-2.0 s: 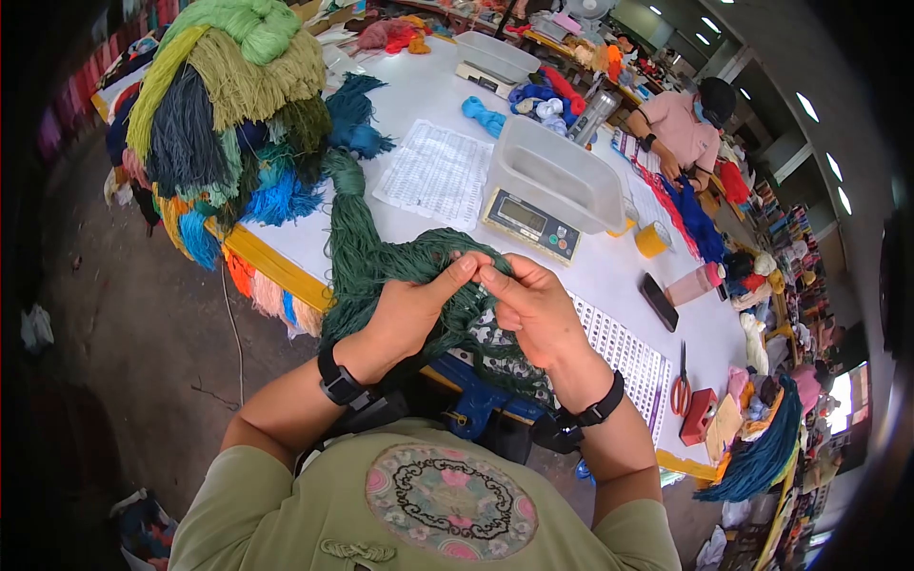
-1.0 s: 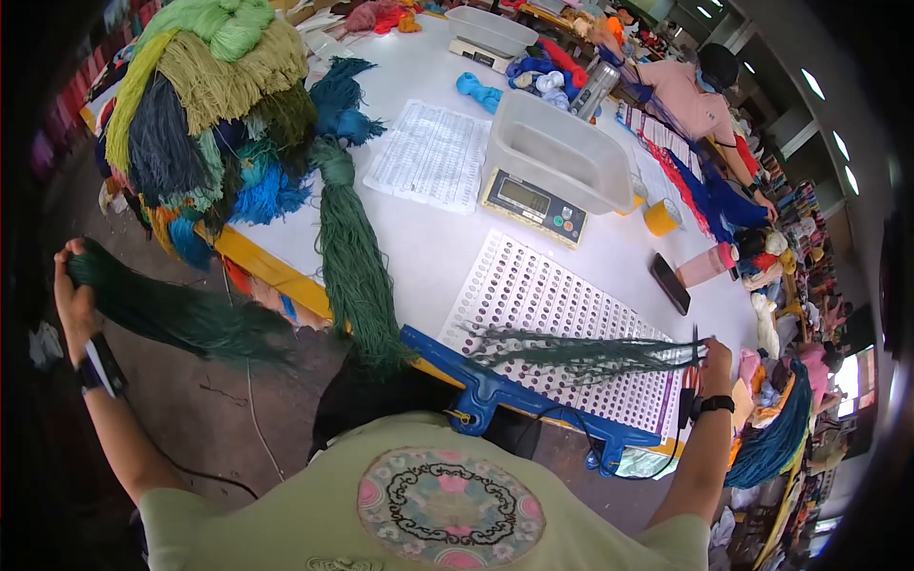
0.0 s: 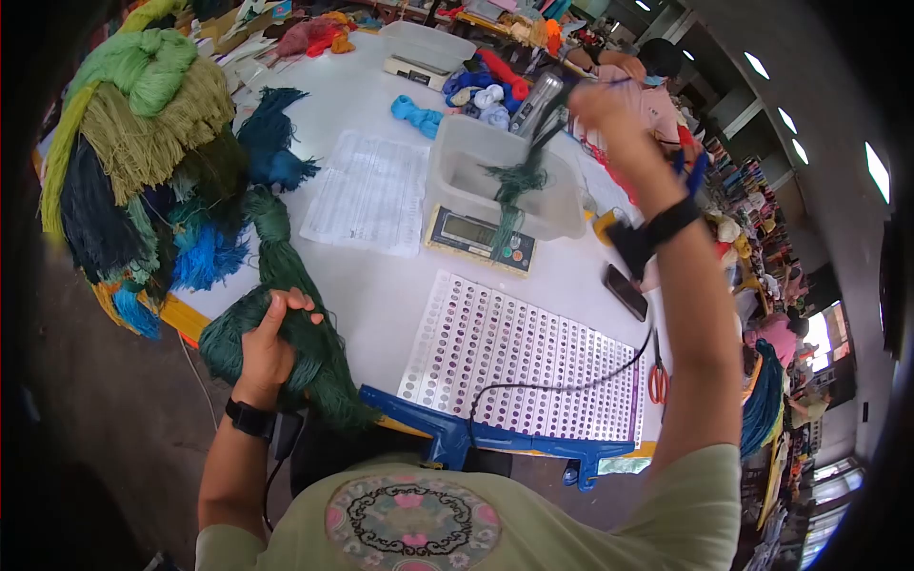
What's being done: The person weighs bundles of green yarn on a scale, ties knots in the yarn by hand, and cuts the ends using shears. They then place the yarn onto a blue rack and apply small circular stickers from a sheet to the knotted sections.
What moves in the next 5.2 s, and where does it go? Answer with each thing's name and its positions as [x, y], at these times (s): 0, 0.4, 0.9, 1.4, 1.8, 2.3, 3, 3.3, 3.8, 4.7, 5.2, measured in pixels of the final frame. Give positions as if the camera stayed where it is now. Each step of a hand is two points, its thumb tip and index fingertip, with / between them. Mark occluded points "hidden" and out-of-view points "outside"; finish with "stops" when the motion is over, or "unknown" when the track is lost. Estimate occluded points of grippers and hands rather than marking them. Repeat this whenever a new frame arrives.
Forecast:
loose dark green yarn bundle: [246, 331] [248, 334] [251, 338] [281, 362] [306, 368] [263, 390] [231, 397] [271, 401] [289, 389] [262, 454] [214, 405]
thin bunch of green yarn strands: [520, 178] [515, 196] [515, 196] [515, 196] [515, 196] [515, 196] [515, 196] [515, 196] [481, 229] hidden hidden
right hand: [585, 100]/[577, 103] [547, 269]/[558, 240] [549, 269]/[557, 240] [405, 322]/[400, 313] [359, 349]/[359, 342] [495, 239]/[481, 247] [551, 239]/[553, 230] [541, 255]/[550, 234] [478, 110]/[475, 96] [299, 394]/[314, 408] [295, 446]/[259, 382]

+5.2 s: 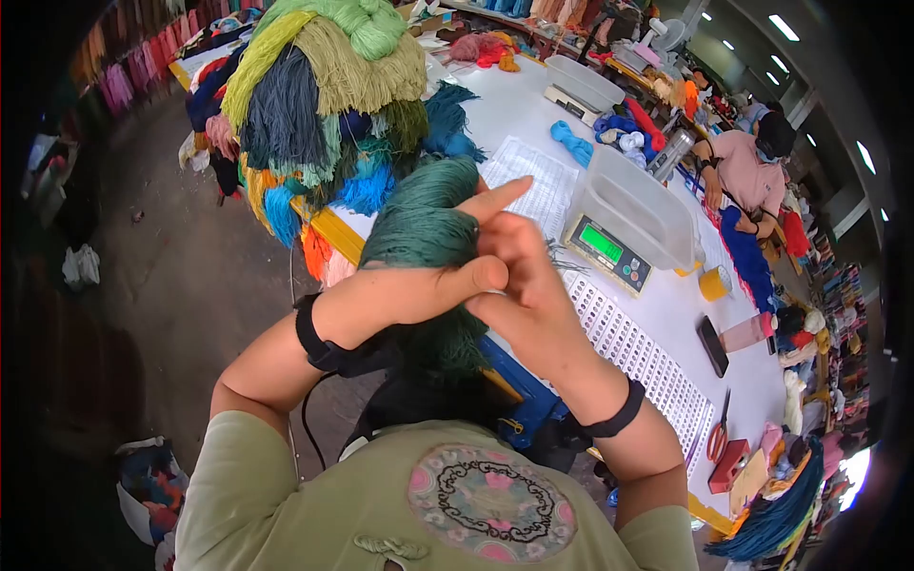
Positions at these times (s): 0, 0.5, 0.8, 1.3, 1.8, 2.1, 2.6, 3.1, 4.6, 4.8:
loose dark green yarn bundle: [426, 236] [287, 309] [321, 314] [403, 303] [454, 262] [437, 288] [359, 299] [324, 296] [447, 287] [450, 291]
small knotted dark green yarn hank: hidden hidden hidden hidden [473, 266] [466, 284] [460, 227] [473, 234] [447, 222] [447, 222]
red tape dispenser: [728, 465] [728, 465] [728, 465] [728, 465] [728, 465] [728, 465] hidden hidden [742, 364] [694, 312]
left hand: [504, 284]/[511, 187] [169, 240]/[207, 235] [305, 312]/[308, 239] [390, 265]/[400, 257] [447, 225]/[461, 225] [456, 258]/[472, 274] [384, 298]/[390, 287] [332, 272]/[343, 257] [472, 268]/[477, 264] [474, 269]/[480, 264]
right hand: [471, 294]/[469, 236] [629, 166]/[613, 171] [454, 294]/[441, 295] [465, 409]/[435, 424] [473, 335]/[468, 297] [450, 331]/[446, 338] [516, 151]/[514, 123] [519, 144]/[501, 118] [745, 384]/[753, 375] [700, 328]/[709, 327]

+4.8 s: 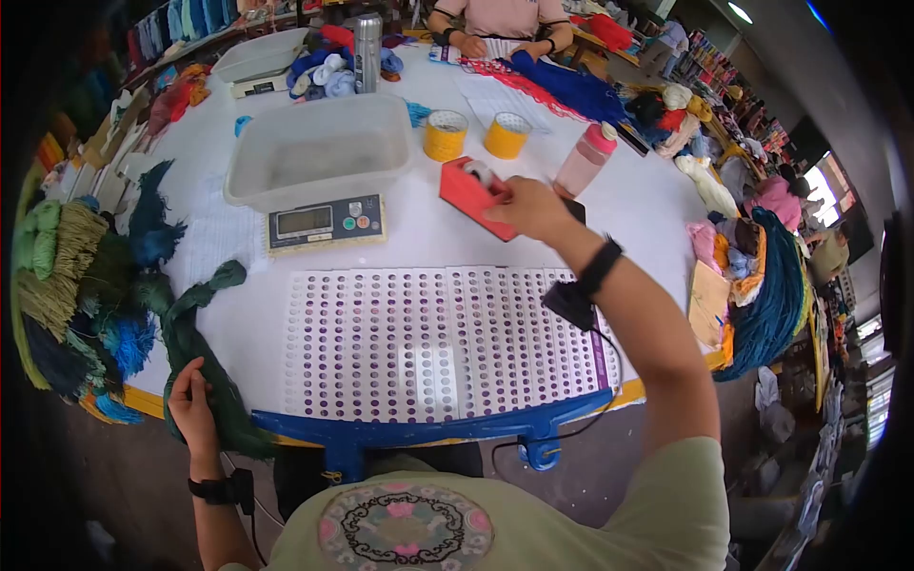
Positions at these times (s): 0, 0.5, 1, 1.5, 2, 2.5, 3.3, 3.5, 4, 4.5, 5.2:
loose dark green yarn bundle: [193, 407] [197, 400] [193, 409] [189, 408] [181, 411] [169, 433] [186, 498] [189, 505] [201, 468] [196, 444] [196, 401]
large knotted dark green yarn hank: [200, 368] [200, 368] [200, 368] [200, 368] [200, 368] [200, 368] [205, 363] [170, 375] [590, 528] [689, 327] [656, 313]
small knotted dark green yarn hank: [183, 325] [183, 325] [183, 325] [183, 325] [183, 325] [183, 325] [205, 373] [179, 381] [640, 474] [697, 322] [682, 306]
red tape dispenser: [477, 197] [447, 188] stops
red-handled scissors: [624, 297] [624, 297] [629, 284] [534, 238] [492, 205] [496, 206] stops
left hand: [195, 371]/[199, 360] [191, 370]/[195, 358] [191, 371]/[195, 359] [192, 372]/[196, 360] [192, 373]/[194, 362] [180, 384]/[184, 372] [189, 485]/[194, 477] [184, 489]/[188, 482] [138, 440]/[149, 426] [113, 405]/[117, 377] [141, 337]/[193, 311]
right hand: [489, 215]/[508, 201] [594, 266]/[608, 246] [636, 308]/[640, 303] [549, 250]/[544, 253] [507, 226]/[512, 218] [271, 317]/[272, 288] [153, 327]/[145, 290] [127, 345]/[117, 303] unknown

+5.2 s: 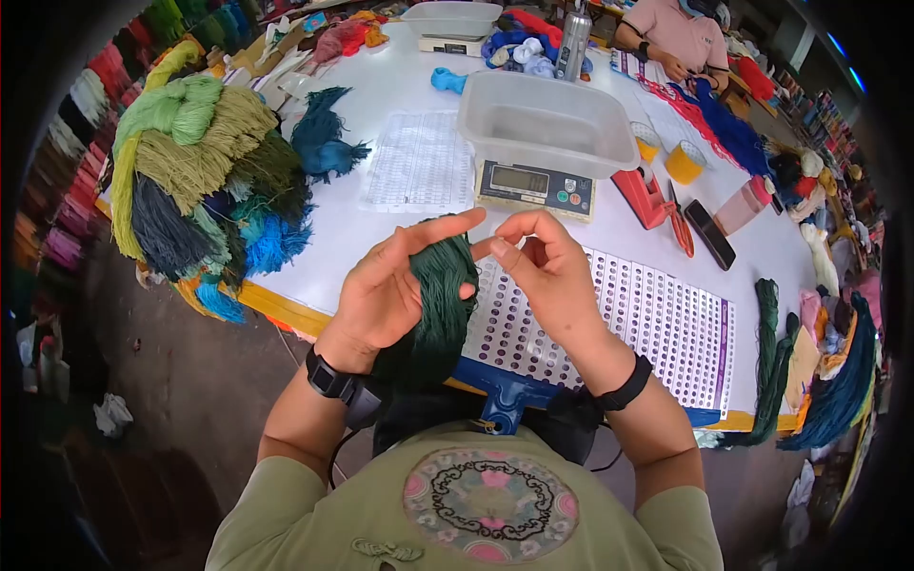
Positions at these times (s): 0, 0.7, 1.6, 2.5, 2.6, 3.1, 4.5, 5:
loose dark green yarn bundle: [436, 307] [272, 305] [365, 250] [430, 256] [430, 259] [407, 269] [387, 249] [329, 257]
thin lock of green yarn strands: hidden [650, 346] [650, 268] [634, 262] [634, 263] [612, 245] [461, 189] [410, 188]
left hand: [393, 220]/[465, 216] [176, 239]/[180, 208] [491, 218]/[488, 211] [503, 216]/[505, 221] [503, 218]/[505, 222] [460, 195]/[467, 202] [396, 141]/[411, 144] [298, 137]/[303, 135]
right hand: [495, 250]/[497, 244] [824, 218]/[819, 238] [535, 210]/[535, 214] [514, 223]/[518, 220] [513, 223]/[518, 220] [518, 225]/[520, 219] [511, 210]/[506, 224] [502, 213]/[504, 228]

